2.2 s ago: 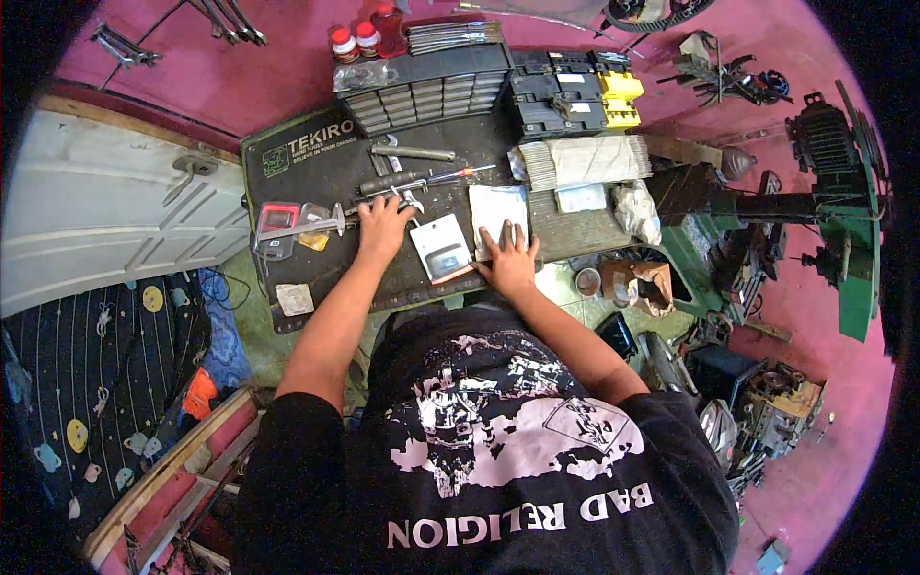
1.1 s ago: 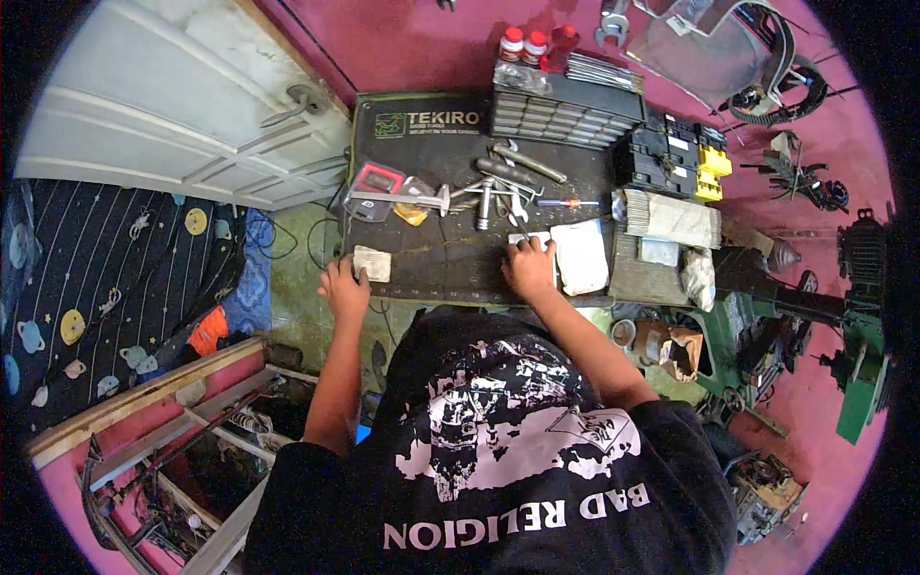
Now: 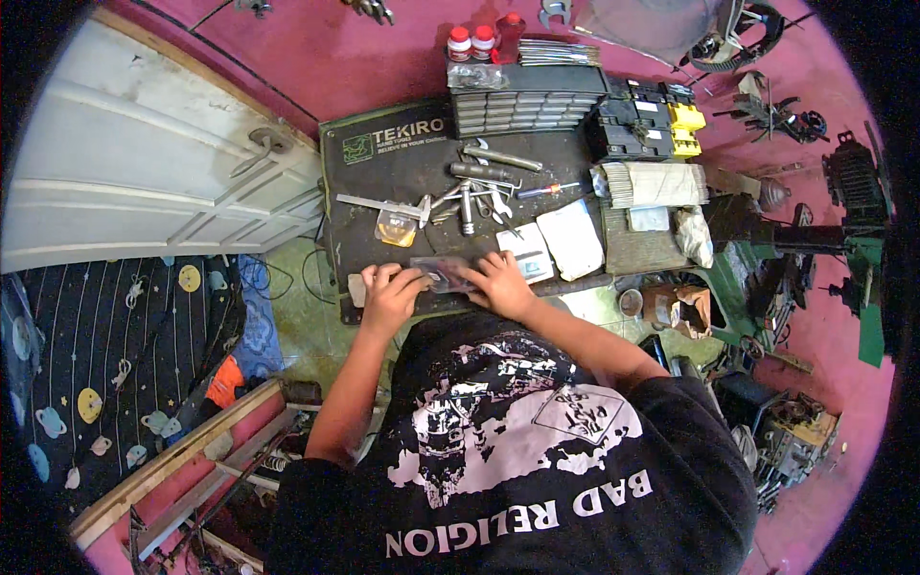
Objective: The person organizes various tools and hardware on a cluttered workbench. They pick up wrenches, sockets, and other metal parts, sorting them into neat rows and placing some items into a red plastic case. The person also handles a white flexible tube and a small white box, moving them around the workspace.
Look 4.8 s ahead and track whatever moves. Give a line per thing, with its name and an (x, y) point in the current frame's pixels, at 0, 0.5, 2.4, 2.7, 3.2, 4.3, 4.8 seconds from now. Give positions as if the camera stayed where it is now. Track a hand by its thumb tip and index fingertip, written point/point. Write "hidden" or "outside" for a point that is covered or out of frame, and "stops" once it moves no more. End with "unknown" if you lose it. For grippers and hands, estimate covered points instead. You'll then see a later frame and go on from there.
red and grey blister pack: (443, 273) (446, 275) (467, 279) (467, 279) (467, 279) (464, 266) (471, 261)
glossy black carded parts pack: (526, 253) (520, 254) (425, 272) stops
large open-end wrench: (493, 191) (493, 191) (493, 191) (494, 174) (514, 165) stops
blue and orange screwdriver: (546, 190) (546, 190) hidden (550, 177) (554, 170) stops
chrome T-handle tap wrench: (466, 207) (466, 207) (460, 189) (446, 169) (413, 167) stops
short chrome socket tool: (444, 213) (444, 213) (453, 179) (437, 163) (403, 167) stops
left hand: (414, 287)/(423, 280) (420, 282)/(422, 263) (450, 201)/(439, 189) (436, 183)/(422, 172) (476, 215)/(451, 190) (491, 276)/(488, 255) (476, 296)/(468, 274)
right hand: (470, 299)/(451, 266) (530, 275)/(524, 254) (534, 175)/(533, 169) (514, 200)/(517, 183) (583, 251)/(581, 226) (553, 278)/(556, 259) (494, 285)/(490, 272)

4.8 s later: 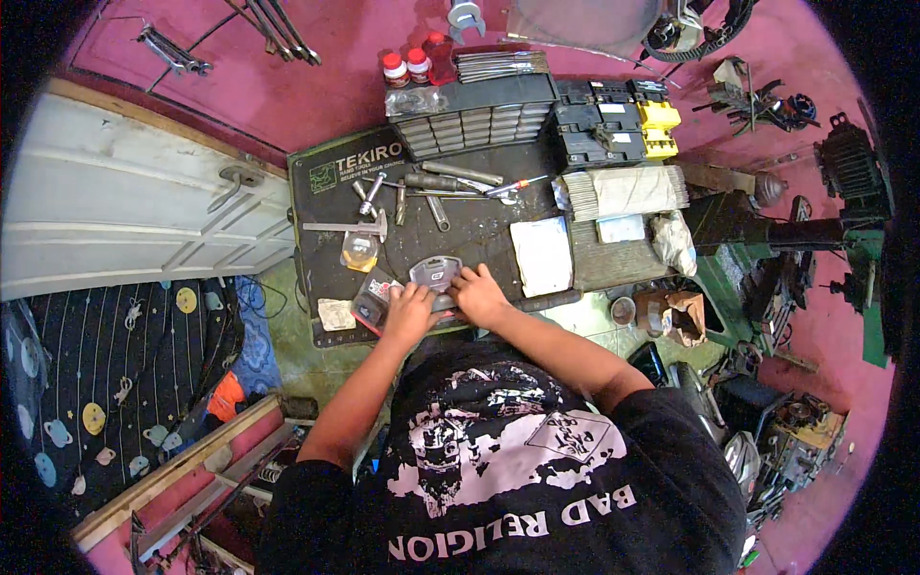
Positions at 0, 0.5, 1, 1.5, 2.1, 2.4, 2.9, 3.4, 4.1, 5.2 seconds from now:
red and grey blister pack: (437, 282) (475, 267) (484, 269) stops
glossy black carded parts pack: (375, 302) (375, 302) (375, 302) (373, 303) (416, 282) (427, 285) (426, 285) (435, 283) stops
clear and yellow parts packet: (359, 250) (359, 250) (359, 250) (359, 250) (359, 250) (359, 250) (359, 250) (362, 250) (382, 299) (395, 299)
left hand: (443, 316)/(434, 295) (476, 300)/(471, 279) (483, 302)/(480, 280) (360, 317)/(366, 289) (423, 315)/(414, 285) (435, 317)/(426, 287) (421, 308)/(412, 285) (360, 253)/(349, 246) (378, 311)/(368, 307) (335, 315)/(332, 314)
right hand: (460, 305)/(456, 292) (495, 291)/(491, 275) (505, 290)/(499, 277) (409, 324)/(404, 297) (432, 305)/(432, 285) (443, 309)/(443, 287) (434, 310)/(440, 284) (372, 264)/(387, 239) (401, 320)/(402, 286) (354, 304)/(352, 301)

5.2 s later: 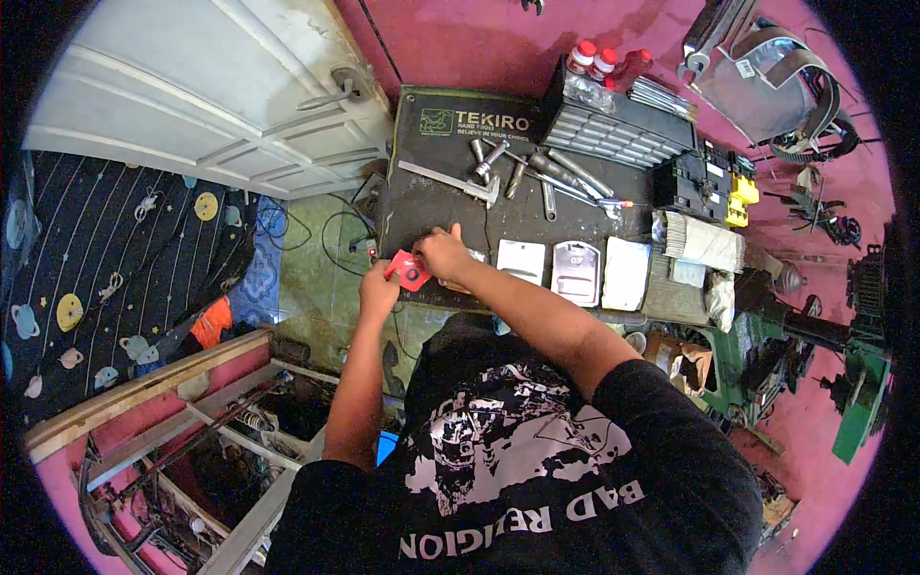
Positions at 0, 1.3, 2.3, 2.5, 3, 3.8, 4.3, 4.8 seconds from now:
clear and yellow parts packet: (467, 270) (448, 269) (452, 268) (452, 268) (471, 269) stops
thick cylindrical impact driver: (553, 170) (553, 170) (553, 170) (553, 170) (553, 170) (537, 156) stops
thin metal hex keys: hidden hidden hidden hidden (613, 196) (613, 196) (613, 196) (585, 204)
left hand: (398, 268)/(393, 266) (435, 291)/(430, 260) (496, 297)/(494, 274) (488, 296)/(490, 273) (552, 232)/(559, 202) (529, 199)/(529, 196) (545, 209)/(546, 201) (547, 203)/(545, 199)
right hand: (423, 262)/(420, 259) (460, 289)/(450, 264) (513, 289)/(509, 274) (510, 291)/(506, 270) (593, 219)/(602, 192) (585, 206)/(583, 194) (604, 214)/(608, 194) (587, 229)/(583, 224)

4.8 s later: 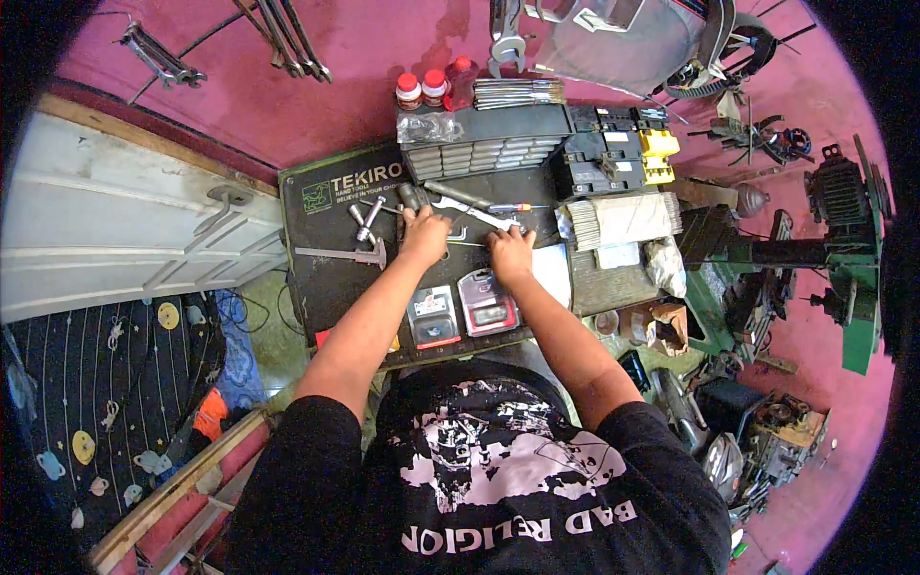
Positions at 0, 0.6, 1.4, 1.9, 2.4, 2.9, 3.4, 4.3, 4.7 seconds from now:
large open-end wrench: (479, 214) (479, 214) (479, 214) (479, 214) (479, 214) (470, 210) (486, 233) (532, 209) (539, 208)
long metal tube: (457, 194) (457, 194) (457, 194) (457, 194) (457, 194) (457, 194) (459, 197) (514, 268) (514, 268)
blue and orange screwdriver: (512, 207) (518, 215) (531, 210) (427, 202) (329, 201) (325, 195) stops
thin metal hex keys: (464, 240) (478, 234) (322, 203) (318, 191) (307, 213) stops
left hand: (447, 236)/(445, 231) (460, 239)/(459, 236) (319, 218)/(317, 221) (318, 207)/(306, 201) (346, 314)/(341, 303) (442, 236)/(449, 216) (427, 208)/(432, 196) (515, 214)/(511, 220) (529, 215)/(523, 216)
right hand: (497, 247)/(493, 242) (498, 241)/(500, 233) (489, 224)/(486, 202) (483, 221)/(478, 210) (370, 203)/(362, 188) (498, 231)/(506, 220) (506, 259)/(514, 253) (528, 251)/(539, 229) (536, 260)/(537, 236)

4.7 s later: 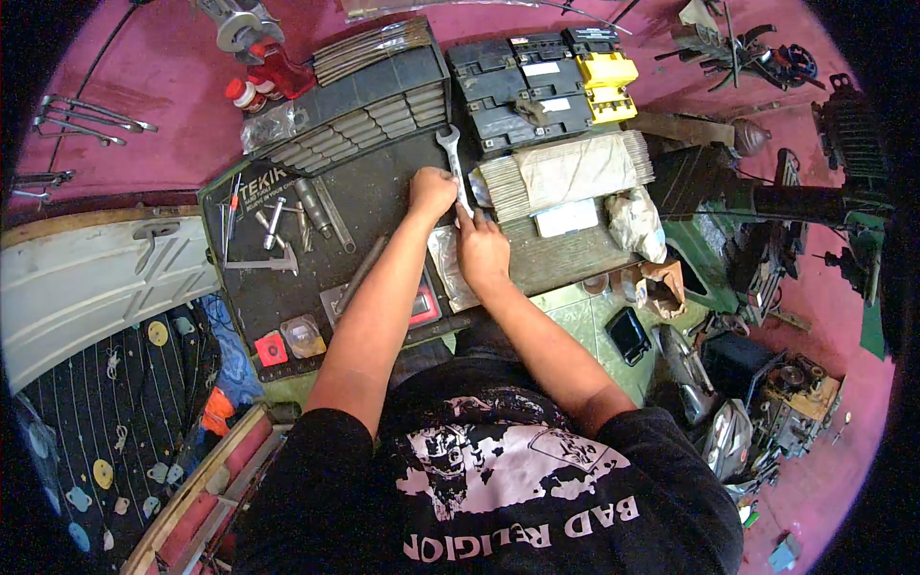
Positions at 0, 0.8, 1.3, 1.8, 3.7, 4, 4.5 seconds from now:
long metal tube: (361, 273) (361, 273) (361, 273) (342, 281) (412, 183) stops
left hand: (456, 180)/(452, 182) (461, 183)/(455, 165) (396, 239)/(388, 216) (353, 294)/(345, 279) (418, 189)/(410, 160) (368, 226)/(353, 206) (356, 236)/(348, 226)
right hand: (466, 233)/(463, 205) (479, 237)/(469, 208) (492, 251)/(489, 221) (430, 254)/(411, 228) (423, 226)/(443, 208) (390, 257)/(399, 241) (373, 239)/(380, 233)

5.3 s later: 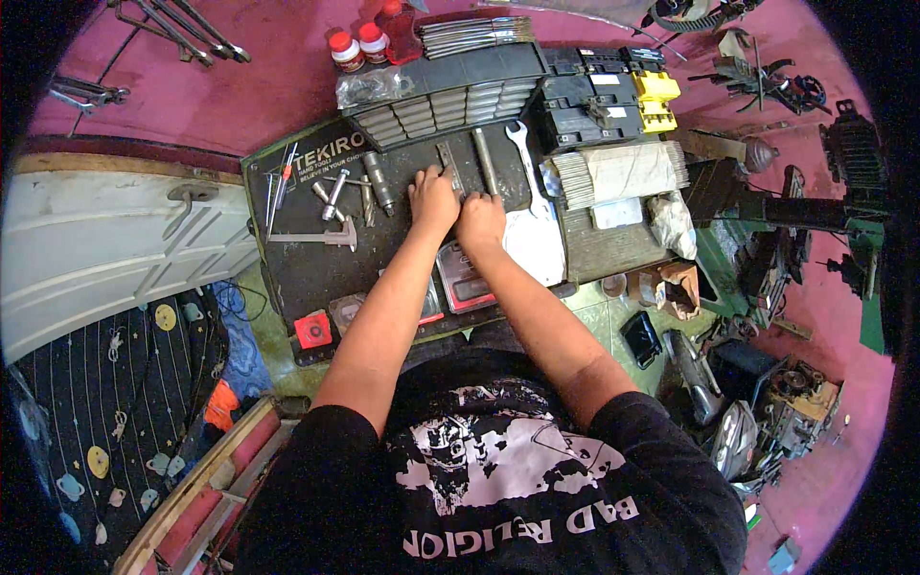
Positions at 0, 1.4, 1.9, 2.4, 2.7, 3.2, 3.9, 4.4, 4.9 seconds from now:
thick cylindrical impact driver: (378, 183) (378, 176) (410, 182) (417, 174) (417, 174) stops
short metal cutting bit: (367, 203) (367, 203) (367, 203) (367, 203) (367, 203) (370, 194) (382, 232) (365, 235) (350, 203)
chrome T-handle tap wrench: (335, 196) (335, 196) (335, 196) (335, 196) (335, 196) (335, 196) (338, 194) (293, 206) (298, 205)
left hand: (457, 193)/(450, 167) (388, 193)/(377, 194) (420, 199)/(406, 192) (426, 188)/(411, 181) (422, 194)/(406, 184) (376, 204)/(370, 212) (353, 215)/(335, 208) (298, 219)/(290, 223) (342, 205)/(337, 211)
right hand: (468, 208)/(471, 205) (403, 206)/(407, 200) (427, 214)/(432, 211) (433, 209)/(440, 207) (431, 209)/(441, 204) (387, 218)/(390, 213) (404, 260)/(408, 246) (367, 253)/(381, 242) (353, 211)/(363, 205)

